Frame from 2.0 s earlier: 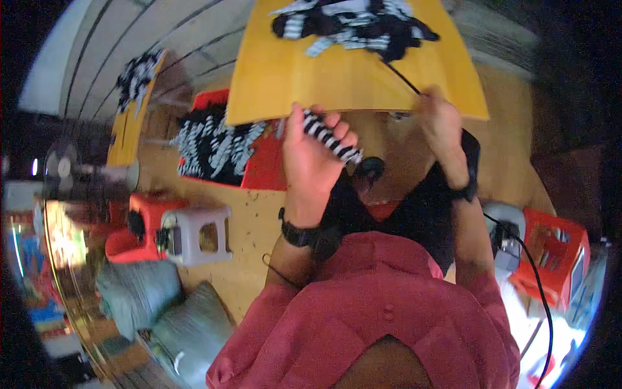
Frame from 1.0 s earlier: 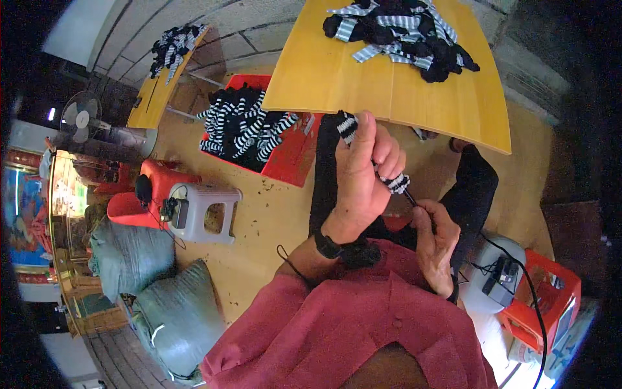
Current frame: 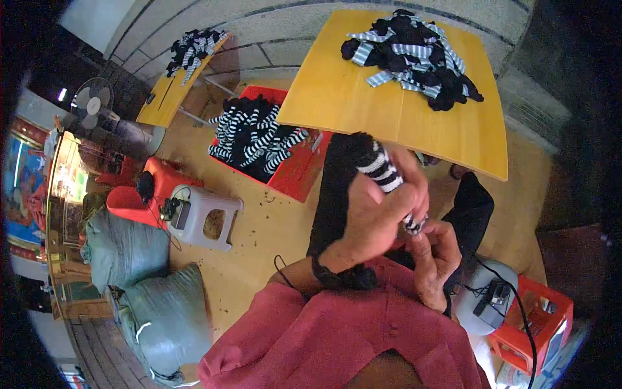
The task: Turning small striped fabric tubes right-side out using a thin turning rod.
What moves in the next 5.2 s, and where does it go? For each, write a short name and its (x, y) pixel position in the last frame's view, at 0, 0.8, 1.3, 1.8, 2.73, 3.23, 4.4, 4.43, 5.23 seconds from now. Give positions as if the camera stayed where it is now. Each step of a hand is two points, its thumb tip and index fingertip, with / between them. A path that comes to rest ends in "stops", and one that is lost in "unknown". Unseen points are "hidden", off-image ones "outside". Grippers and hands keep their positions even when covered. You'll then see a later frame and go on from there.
black-and-white striped fabric tube with black end: (381, 170) (387, 190) (398, 183) (400, 188) (407, 181) (406, 197) (401, 191) (397, 191) (391, 188)
left hand: (407, 181)/(410, 177) (388, 176)/(399, 187) (413, 171)/(418, 180) (412, 183)/(414, 193) (420, 187)/(429, 203) (404, 168)/(413, 178) (385, 153)/(397, 134) (381, 153)/(393, 133) (376, 160)/(394, 146)
right hand: (416, 234)/(422, 229) (423, 242)/(427, 244) (421, 241)/(427, 239) (424, 246)/(430, 247) (426, 229)/(436, 210) (427, 229)/(434, 210) (418, 230)/(423, 207) (417, 232)/(423, 209) (408, 235)/(410, 212)

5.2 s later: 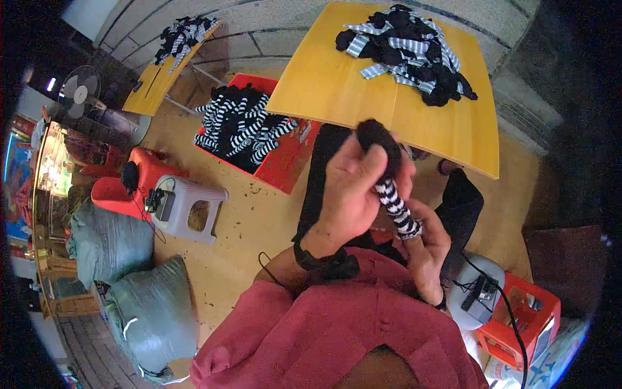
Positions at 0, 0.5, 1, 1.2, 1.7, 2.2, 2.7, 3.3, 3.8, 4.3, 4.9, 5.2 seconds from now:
black-and-white striped fabric tube with black end: (387, 181) (396, 178) (394, 173) (387, 176) (409, 181) (385, 181) (388, 182) (405, 186) (379, 174) (397, 183) (396, 183) (404, 189)
left hand: (376, 152)/(393, 138) (385, 159)/(387, 144) (379, 147)/(387, 133) (376, 150)/(393, 143) (405, 190)/(419, 181) (354, 131)/(376, 115) (355, 143)/(381, 123) (396, 186)/(412, 167) (354, 138)/(379, 128) (375, 161)/(395, 155) (378, 158)/(389, 149) (389, 166)/(399, 160)
right hand: (402, 230)/(403, 206) (410, 226)/(417, 206) (409, 230)/(413, 208) (413, 228)/(423, 205) (416, 232)/(405, 206) (413, 228)/(431, 203) (415, 231)/(428, 207) (415, 232)/(407, 208) (409, 233)/(419, 208) (408, 228)/(405, 208) (410, 229)/(416, 207) (412, 239)/(398, 220)

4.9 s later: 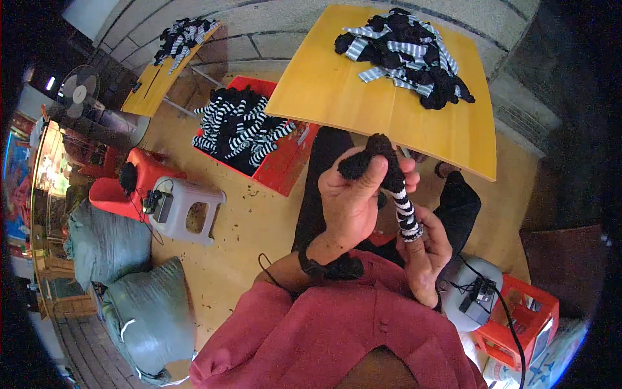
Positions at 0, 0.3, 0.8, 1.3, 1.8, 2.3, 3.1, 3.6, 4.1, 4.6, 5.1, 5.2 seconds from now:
black-and-white striped fabric tube with black end: (396, 185) (403, 191) (386, 186) (405, 194) (385, 185) (397, 195) (383, 204) (387, 190) (391, 203) (387, 189) (380, 199) (380, 200)
left hand: (378, 160)/(389, 151) (388, 168)/(399, 162) (377, 152)/(402, 162) (411, 199)/(415, 222) (362, 139)/(388, 143) (399, 175)/(401, 194) (368, 152)/(385, 162) (357, 143)/(378, 134) (385, 174)/(400, 176) (371, 146)/(391, 143) (384, 185)/(397, 199) (386, 190)/(397, 204)
right hand: (409, 231)/(415, 209) (411, 240)/(397, 222) (413, 235)/(425, 211) (411, 237)/(411, 209) (401, 240)/(408, 210) (406, 244)/(405, 217) (402, 238)/(421, 211) (408, 245)/(406, 218) (409, 239)/(415, 213) (406, 235)/(403, 203) (403, 234)/(416, 202) (403, 235)/(412, 204)

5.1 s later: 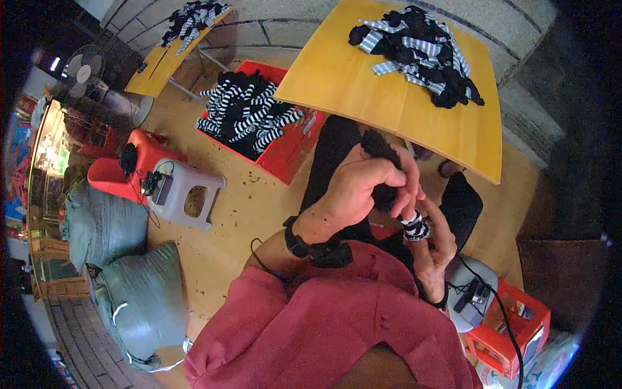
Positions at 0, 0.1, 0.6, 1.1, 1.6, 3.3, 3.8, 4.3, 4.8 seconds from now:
black-and-white striped fabric tube with black end: (391, 190) (391, 191) (393, 185) (394, 191) (403, 164) (346, 110) (382, 149) (348, 133) (350, 134)
thin black turning rod: hidden hidden hidden hidden hidden (409, 194) (410, 180) (411, 166) (410, 167)
left hand: (399, 175)/(410, 190) (401, 180)/(409, 195) (378, 135)/(390, 119) (394, 150)/(408, 171) (360, 123)/(366, 111) (323, 94)/(334, 92) (370, 125)/(369, 121) (336, 104)/(334, 99) (338, 108)/(336, 106)
right hand: (410, 227)/(424, 196) (410, 228)/(421, 198) (414, 237)/(401, 205) (414, 237)/(405, 205) (415, 237)/(406, 205) (418, 226)/(412, 216) (402, 173)/(403, 168) (373, 193)/(367, 199) (378, 199)/(372, 198)

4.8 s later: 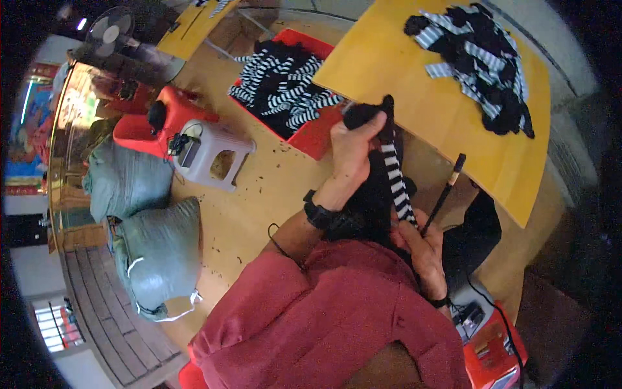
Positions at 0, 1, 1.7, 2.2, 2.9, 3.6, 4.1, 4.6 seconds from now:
thin black turning rod: (442, 197) (462, 186) (492, 149) (487, 121) (508, 160) stops
black-and-white striped fabric tube with black end: (440, 70) (440, 70) (459, 83) (426, 105) (465, 209) (459, 195) (463, 200) (467, 218)
left hand: (380, 116)/(379, 112) (310, 55)/(304, 50) (436, 90)/(434, 86) (407, 96)/(412, 101) (461, 207)/(461, 210) (452, 217)/(453, 214) (451, 222)/(444, 216) (445, 212)/(446, 207)
right hand: (402, 221)/(396, 218) (431, 205)/(423, 208) (498, 191)/(501, 185) (500, 148)/(502, 142) (461, 221)/(467, 209) (454, 224)/(450, 219) (452, 227)/(452, 223) (453, 228)/(450, 225)

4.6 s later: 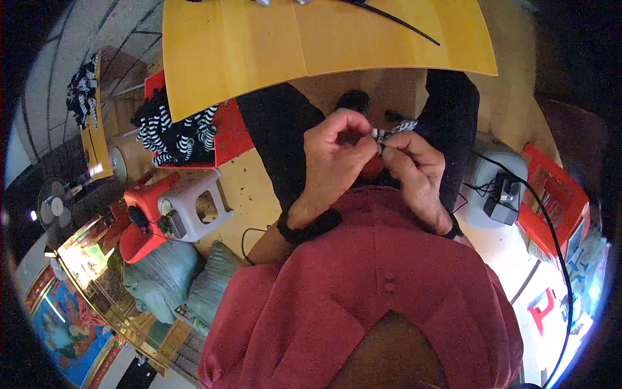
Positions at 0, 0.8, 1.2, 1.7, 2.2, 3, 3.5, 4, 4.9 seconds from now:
black-and-white striped fabric tube with black end: (400, 127) (363, 114) (357, 111) (373, 136) (366, 113) (364, 112) (345, 110) (382, 123) (384, 115)
left hand: (369, 138)/(365, 132) (372, 138)/(361, 122) (366, 140)/(362, 129) (367, 131)/(359, 114) (358, 144)/(353, 122) (362, 133)/(357, 129) (366, 140)/(362, 138) (360, 134)/(355, 123) (361, 132)/(360, 124)
right hand: (392, 149)/(387, 148) (381, 143)/(381, 138) (380, 143)/(381, 136) (387, 138)/(401, 130) (383, 136)/(398, 123) (372, 146)/(384, 132) (382, 136)/(379, 122) (383, 147)/(376, 142) (372, 151)/(372, 148)

